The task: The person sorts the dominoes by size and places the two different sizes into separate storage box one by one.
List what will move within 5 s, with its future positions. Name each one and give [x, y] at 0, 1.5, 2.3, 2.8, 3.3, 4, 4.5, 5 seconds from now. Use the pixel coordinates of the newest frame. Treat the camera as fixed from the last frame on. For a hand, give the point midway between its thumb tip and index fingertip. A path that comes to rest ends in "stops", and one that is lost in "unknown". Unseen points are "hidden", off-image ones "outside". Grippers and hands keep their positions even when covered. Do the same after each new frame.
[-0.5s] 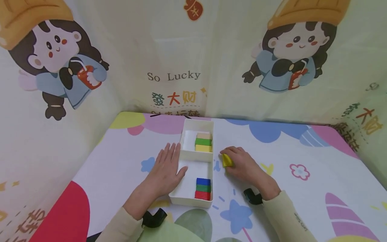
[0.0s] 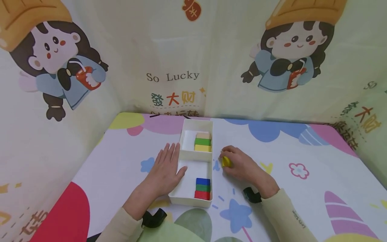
yellow domino: [226, 161] [223, 143] [200, 138] [194, 141] [187, 143] [188, 146] [190, 148] [190, 148]
right hand: [222, 166] [218, 147] [196, 142] [190, 146] [183, 149] [186, 153] [188, 154] [192, 149]

